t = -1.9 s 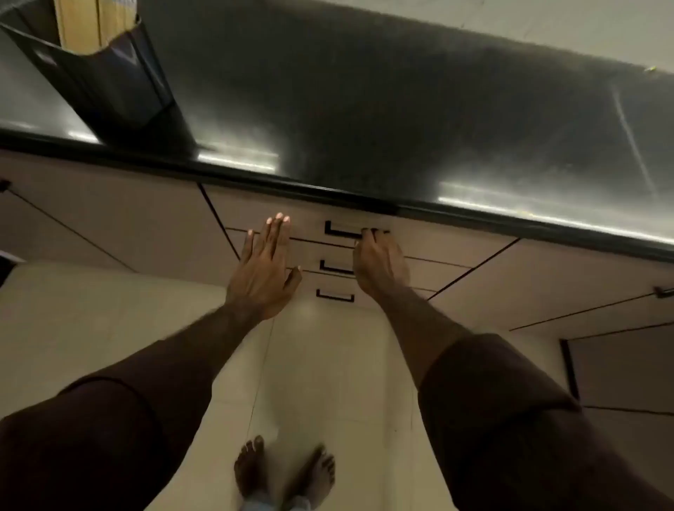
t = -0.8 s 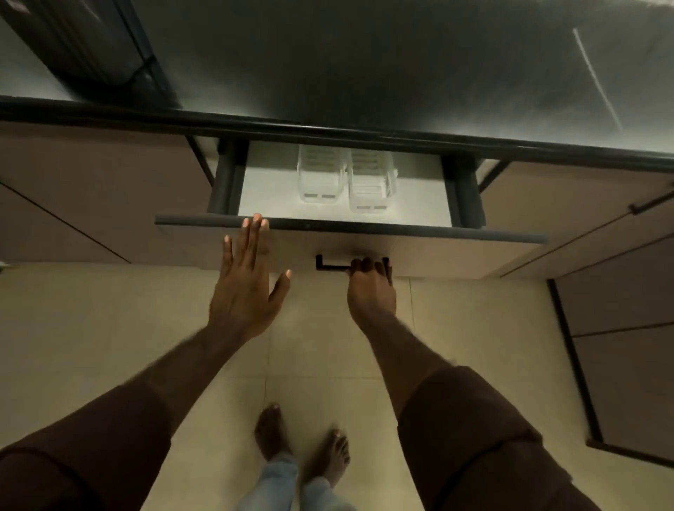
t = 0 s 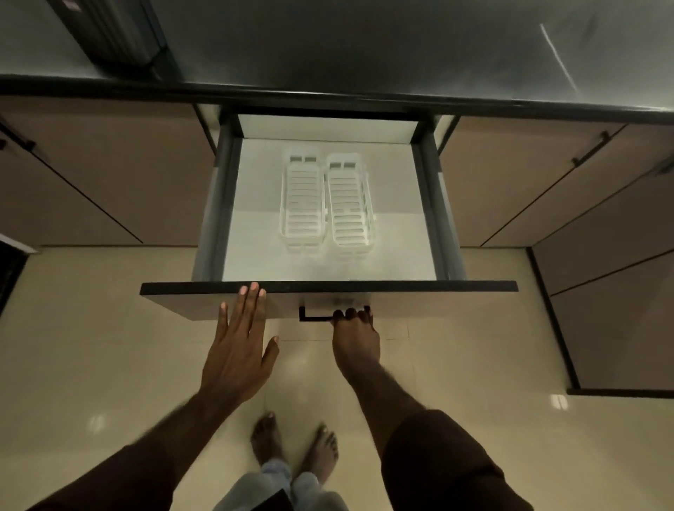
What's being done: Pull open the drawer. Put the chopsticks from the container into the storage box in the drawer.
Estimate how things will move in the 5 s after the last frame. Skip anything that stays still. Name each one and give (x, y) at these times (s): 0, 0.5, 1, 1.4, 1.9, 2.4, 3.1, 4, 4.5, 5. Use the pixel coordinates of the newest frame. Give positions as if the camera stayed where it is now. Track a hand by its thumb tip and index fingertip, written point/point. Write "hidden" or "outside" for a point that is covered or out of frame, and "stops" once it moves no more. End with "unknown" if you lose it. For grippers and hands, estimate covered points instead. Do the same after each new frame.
brown drawer with white interior: (329, 223) (348, 222) stops
bunch of blue-patterned wooden chopsticks: hidden hidden hidden hidden hidden outside outside outside (138, 17) (292, 166)
left hand: (275, 336)/(261, 292) (273, 312)/(260, 265) (82, 107)/(88, 64) outside outside outside outside outside outside (280, 133)/(283, 127)
right hand: (337, 336)/(339, 314) (310, 307)/(317, 309) (112, 108)/(129, 115) outside outside outside outside outside (107, 14)/(115, 14) (281, 157)/(280, 163)

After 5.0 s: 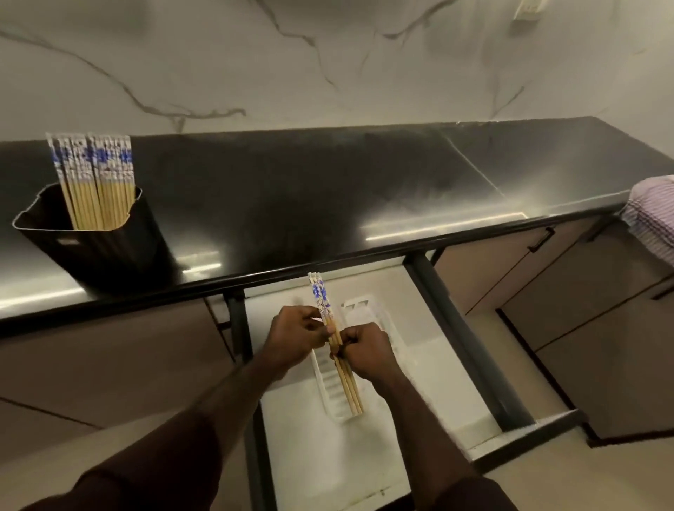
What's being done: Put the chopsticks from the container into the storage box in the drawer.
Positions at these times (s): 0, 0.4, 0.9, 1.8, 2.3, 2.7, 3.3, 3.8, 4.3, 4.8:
bunch of blue-patterned wooden chopsticks: (336, 343) (336, 358) (328, 379) (326, 379) (325, 361) stops
bunch of blue-patterned wooden chopsticks: hidden hidden hidden hidden hidden hidden hidden (46, 181) (50, 178) (18, 149)
left hand: (335, 329)/(332, 318) (331, 342)/(323, 309) (323, 357)/(322, 340) (328, 362)/(322, 349) (329, 315)/(333, 306) (223, 219)/(242, 218) outside (50, 161)/(53, 148) (65, 164)/(72, 158) (26, 126)/(31, 115)
right hand: (338, 350)/(335, 355) (332, 352)/(331, 361) (330, 367)/(323, 374) (329, 362)/(323, 357) (343, 325)/(330, 310) (247, 231)/(232, 224) (20, 171)/(10, 152) (42, 172)/(48, 154) (56, 180)/(68, 157) (27, 153)/(42, 149)

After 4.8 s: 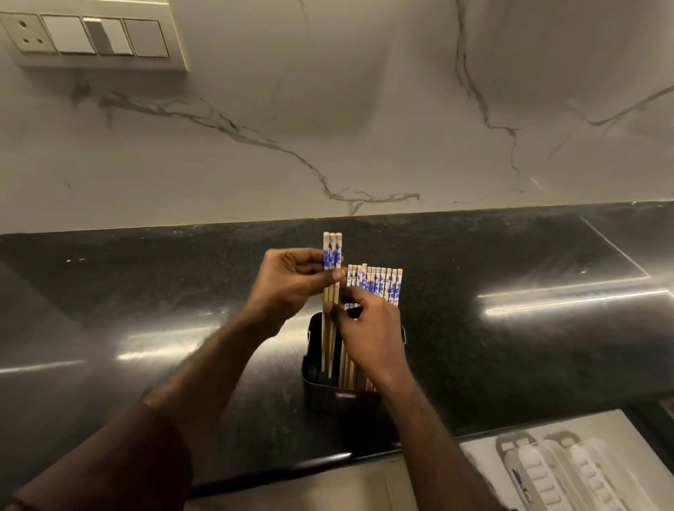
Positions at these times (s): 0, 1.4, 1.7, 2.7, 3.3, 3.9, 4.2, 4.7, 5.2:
bunch of blue-patterned wooden chopsticks: (332, 303) outside outside outside outside outside outside outside hidden
left hand: (338, 276)/(339, 261) outside outside outside/(555, 475) outside/(545, 493) outside/(555, 500) outside/(610, 499) outside outside
right hand: (328, 300)/(331, 290) outside outside outside outside outside outside outside outside

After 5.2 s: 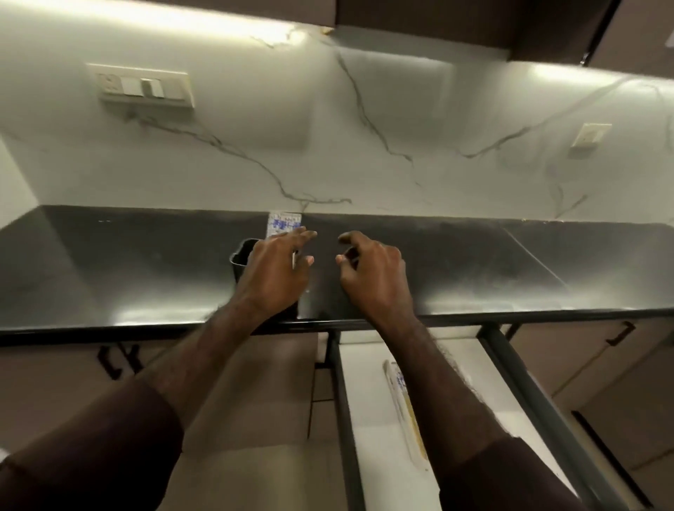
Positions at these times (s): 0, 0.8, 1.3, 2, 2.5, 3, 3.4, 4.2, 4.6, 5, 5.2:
bunch of blue-patterned wooden chopsticks: hidden hidden hidden (263, 232) (262, 231) (255, 191) (244, 176) (412, 310) (539, 366) (484, 369) (458, 383)
left hand: (309, 258)/(313, 230) (249, 219)/(253, 199) (272, 222)/(268, 206) (274, 222)/(274, 215) (273, 219)/(273, 212) (263, 172)/(266, 162) (255, 145)/(258, 133) (426, 264)/(429, 254) (533, 313)/(531, 300) (480, 345)/(477, 342) (454, 365)/(448, 363)
right hand: (339, 253)/(340, 234) (261, 224)/(265, 213) (273, 227)/(274, 222) (273, 230)/(274, 228) (271, 232)/(274, 230) (259, 203)/(258, 200) (253, 202)/(252, 200) (408, 331)/(405, 328) (518, 379)/(511, 380) (470, 380)/(470, 383) (454, 393)/(453, 398)

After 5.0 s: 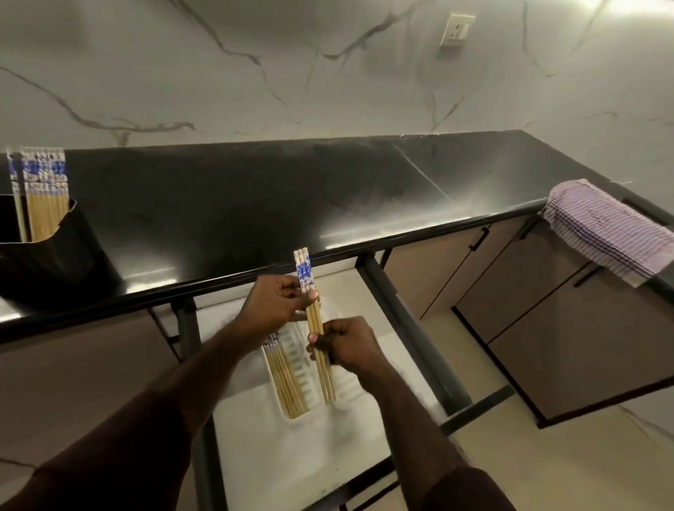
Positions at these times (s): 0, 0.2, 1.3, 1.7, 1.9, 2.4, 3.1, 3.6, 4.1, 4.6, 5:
bunch of blue-patterned wooden chopsticks: (316, 325) (308, 336) (292, 363) (291, 365) (294, 363) (294, 364) (296, 370) (296, 370) hidden hidden hidden
left hand: (314, 296)/(314, 291) (305, 316)/(302, 313) (288, 347)/(291, 330) (289, 354)/(289, 334) (291, 355)/(288, 331) (292, 356)/(289, 332) (301, 330)/(300, 304) (218, 264)/(214, 222) outside outside outside
right hand: (308, 337)/(308, 340) (305, 346)/(306, 352) (296, 357)/(292, 359) (289, 363)/(293, 356) (285, 369)/(295, 360) (291, 368)/(295, 363) (311, 350)/(313, 340) (249, 277)/(246, 256) outside outside (1, 183)/(13, 163)

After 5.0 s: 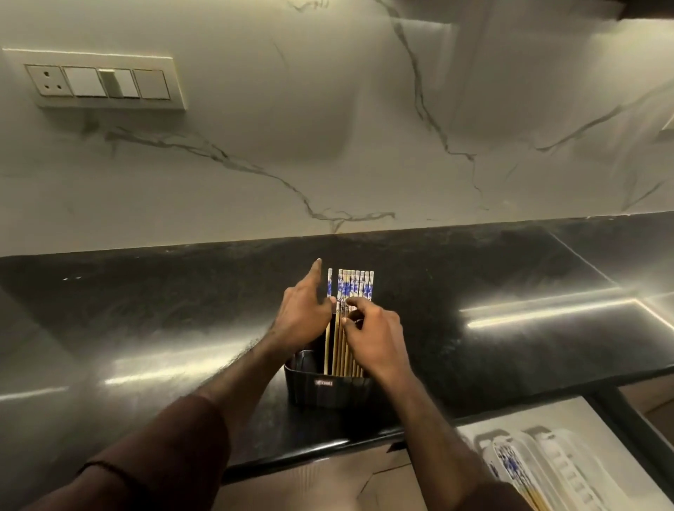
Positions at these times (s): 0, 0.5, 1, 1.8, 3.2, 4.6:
bunch of blue-patterned wooden chopsticks: hidden (334, 319) (331, 319) (327, 262) outside outside
left hand: (333, 297)/(318, 254) (338, 290)/(345, 271) (340, 291)/(340, 283) (332, 199)/(325, 157) outside (594, 495)/(575, 475)
right hand: (345, 315)/(346, 292) (338, 310)/(343, 284) (335, 309)/(339, 291) (323, 289)/(321, 282) outside outside

